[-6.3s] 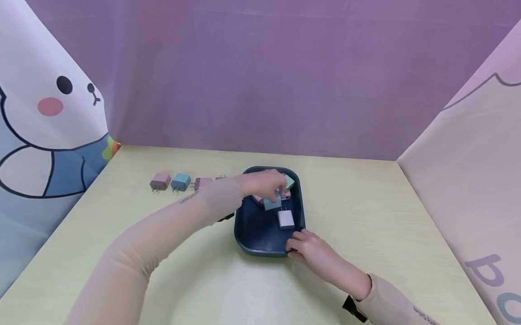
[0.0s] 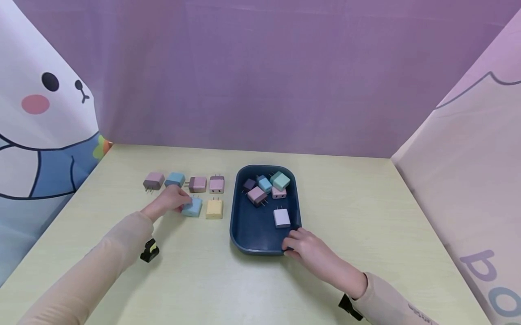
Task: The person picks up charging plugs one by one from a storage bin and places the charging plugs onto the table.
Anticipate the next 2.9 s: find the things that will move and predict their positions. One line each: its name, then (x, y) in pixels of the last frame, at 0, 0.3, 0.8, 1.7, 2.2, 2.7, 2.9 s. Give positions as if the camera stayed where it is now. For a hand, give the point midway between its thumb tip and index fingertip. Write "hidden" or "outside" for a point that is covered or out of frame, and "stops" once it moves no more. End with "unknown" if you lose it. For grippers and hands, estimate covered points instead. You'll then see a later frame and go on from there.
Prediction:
left hand: (188, 201) (186, 201) (187, 196) (207, 183) (226, 176) (238, 175) (243, 174)

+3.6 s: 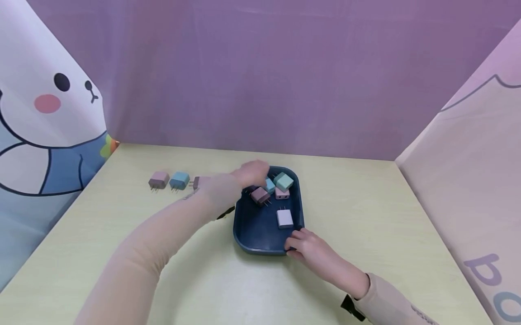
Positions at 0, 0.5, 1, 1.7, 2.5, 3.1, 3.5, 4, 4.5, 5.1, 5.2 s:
pink and gray charging plug: (260, 196) (260, 196) (260, 196) (262, 201) (261, 204) (257, 195) (251, 194) (239, 192) (226, 190) (206, 190) (203, 190)

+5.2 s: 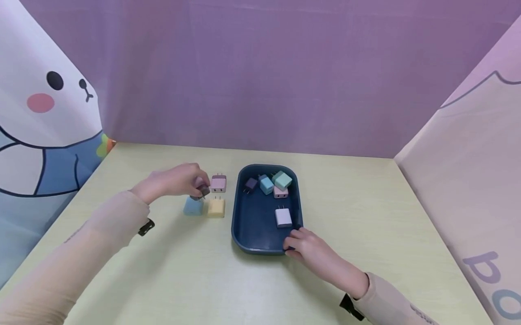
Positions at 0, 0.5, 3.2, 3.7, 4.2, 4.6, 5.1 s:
pink and gray charging plug: (200, 190) (187, 192) (170, 205) stops
left hand: (202, 191) (188, 196) (173, 206) (185, 195) (202, 190) (221, 188) (248, 187)

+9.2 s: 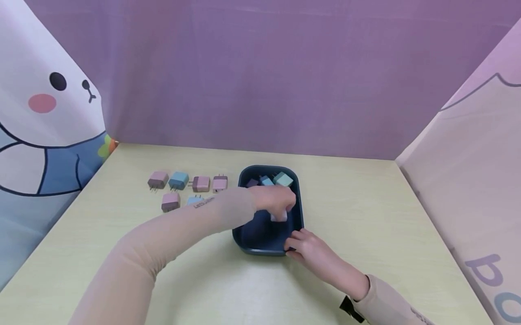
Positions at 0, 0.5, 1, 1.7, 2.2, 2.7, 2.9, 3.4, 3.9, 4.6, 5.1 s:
pale lavender square charging plug: (279, 215) (273, 210) (263, 204) (232, 192) (205, 188) (180, 189) (174, 189) (163, 192) (157, 193) (153, 197) (152, 200)
left hand: (286, 216) (277, 212) (265, 204) (232, 195) (207, 194) (181, 192) (175, 192) (163, 194) (158, 194) (154, 200) (153, 201)

